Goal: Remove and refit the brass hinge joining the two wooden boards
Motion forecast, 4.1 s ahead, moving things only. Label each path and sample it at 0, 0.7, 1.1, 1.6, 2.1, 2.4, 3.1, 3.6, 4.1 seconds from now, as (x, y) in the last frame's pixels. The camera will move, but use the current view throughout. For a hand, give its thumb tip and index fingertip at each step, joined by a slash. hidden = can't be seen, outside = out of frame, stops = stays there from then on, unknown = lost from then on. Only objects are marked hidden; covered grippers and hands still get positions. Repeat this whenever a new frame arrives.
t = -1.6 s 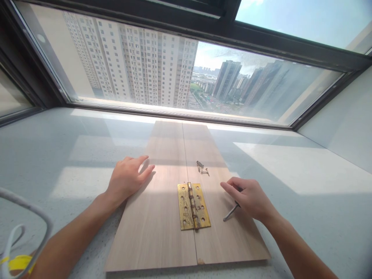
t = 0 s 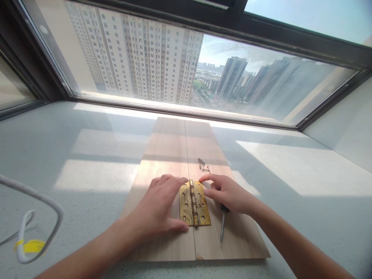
black-handled screwdriver: (224, 213) (223, 191) (214, 208) (212, 210) (207, 205) (203, 200) (218, 204) (218, 201) (227, 217)
left hand: (187, 231)/(191, 185) (186, 227)/(191, 184) (188, 232)/(192, 178) (187, 230)/(191, 177) (186, 229)/(193, 176) (187, 230)/(196, 176) (186, 233)/(195, 179) (187, 238)/(192, 177) (171, 183)/(171, 186)
right hand: (204, 191)/(199, 186) (205, 176)/(199, 179) (198, 184)/(184, 178) (197, 186)/(179, 180) (192, 182)/(183, 180) (192, 181)/(187, 182) (205, 184)/(205, 185) (206, 183)/(208, 177) (220, 198)/(218, 198)

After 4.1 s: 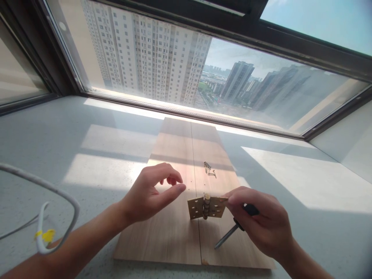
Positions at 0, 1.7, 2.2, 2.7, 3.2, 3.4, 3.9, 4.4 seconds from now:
brass hinge: (207, 207) hidden hidden (215, 254) (205, 217) (206, 217) (205, 217) (206, 194)
black-handled screwdriver: (238, 224) hidden hidden hidden (237, 262) (236, 264) (235, 263) (235, 212)
left hand: (182, 186)/(181, 189) (186, 275)/(182, 269) outside (192, 263)/(174, 273) (181, 243)/(162, 249) (180, 243)/(162, 249) (180, 241)/(162, 249) (163, 210)/(158, 224)

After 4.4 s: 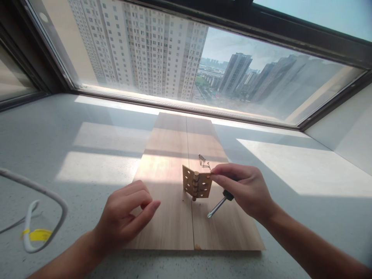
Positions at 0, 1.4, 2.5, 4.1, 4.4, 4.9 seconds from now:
brass hinge: (196, 184) (192, 190) stops
black-handled screwdriver: (224, 199) (206, 181) (205, 178) (207, 181) (219, 193) (222, 214)
left hand: (154, 201)/(149, 214) (153, 200)/(145, 213) (153, 199)/(145, 212) (154, 200)/(147, 213) (154, 200)/(147, 212) (170, 223)/(173, 188)
right hand: (212, 175)/(211, 178) (201, 173)/(202, 173) (201, 173)/(203, 172) (202, 169)/(202, 172) (210, 170)/(211, 184) (206, 209)/(203, 169)

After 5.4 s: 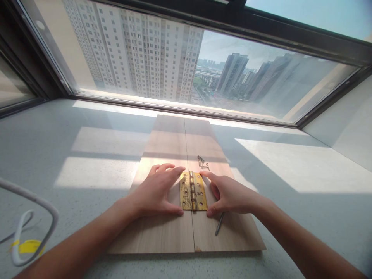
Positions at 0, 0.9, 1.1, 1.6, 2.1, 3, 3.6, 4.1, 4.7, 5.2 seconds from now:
brass hinge: (193, 191) (193, 193) (194, 193) (193, 192) (193, 186) (199, 208) (196, 223) (200, 217) (202, 215) (196, 195)
black-handled screwdriver: (221, 218) (227, 200) (238, 198) (242, 194) stops
left hand: (183, 216)/(187, 172) (182, 211)/(188, 178) (183, 210)/(188, 177) (179, 210)/(186, 181) (179, 199)/(189, 179) (188, 220)/(174, 211) (178, 231)/(160, 224) (199, 222)/(178, 191) (199, 222)/(193, 197) (188, 231)/(204, 177)
right hand: (208, 218)/(199, 173) (214, 186)/(215, 183) (228, 180)/(231, 185) (209, 174)/(206, 171) (205, 172)/(210, 178) (220, 220)/(214, 221) (222, 246)/(211, 237) (222, 229)/(209, 223) (217, 219)/(209, 215) (212, 196)/(209, 196)

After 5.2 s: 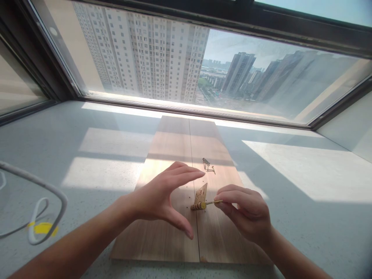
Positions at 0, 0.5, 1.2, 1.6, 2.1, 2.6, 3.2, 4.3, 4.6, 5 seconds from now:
brass hinge: (202, 201) (206, 190) (204, 197) (202, 216) (204, 213) (202, 198) (200, 192) (198, 196) stops
left hand: (193, 240)/(211, 182) (191, 208)/(191, 195) (219, 224)/(207, 186) (227, 237)/(205, 201) (217, 223)/(206, 195) (204, 202)/(197, 189) (188, 168)/(184, 175) (176, 167)/(176, 175) (175, 168)/(175, 176) (175, 168)/(172, 178)
right hand: (219, 203)/(216, 203) (222, 194)/(220, 196) (219, 203)/(215, 200) (211, 221)/(205, 218) (214, 219)/(209, 217) (213, 209)/(214, 214) (215, 182)/(215, 191) (210, 182)/(213, 189) stops

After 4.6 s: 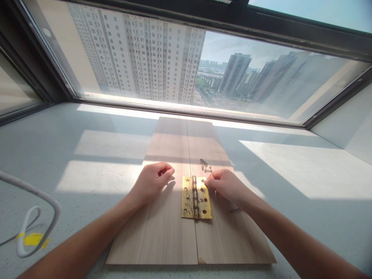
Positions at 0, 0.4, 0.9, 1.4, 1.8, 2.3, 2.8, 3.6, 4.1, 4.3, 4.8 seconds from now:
black-handled screwdriver: (235, 210) (235, 210) (235, 210) (235, 210) (234, 193) (230, 183) (217, 166) (191, 172) (191, 176) (190, 182) (190, 177)
left hand: (173, 169)/(172, 178) (172, 170)/(170, 180) (173, 170)/(173, 178) (172, 170)/(165, 182) (174, 171)/(170, 179) stops
right hand: (207, 183)/(211, 190) (206, 182)/(211, 188) (206, 180)/(212, 188) (250, 212)/(239, 199) (237, 195)/(233, 194) (230, 187)/(229, 188) (212, 170)/(210, 169) (190, 174)/(190, 178) (194, 177)/(190, 179) (196, 180)/(189, 181) (189, 179)/(196, 181)

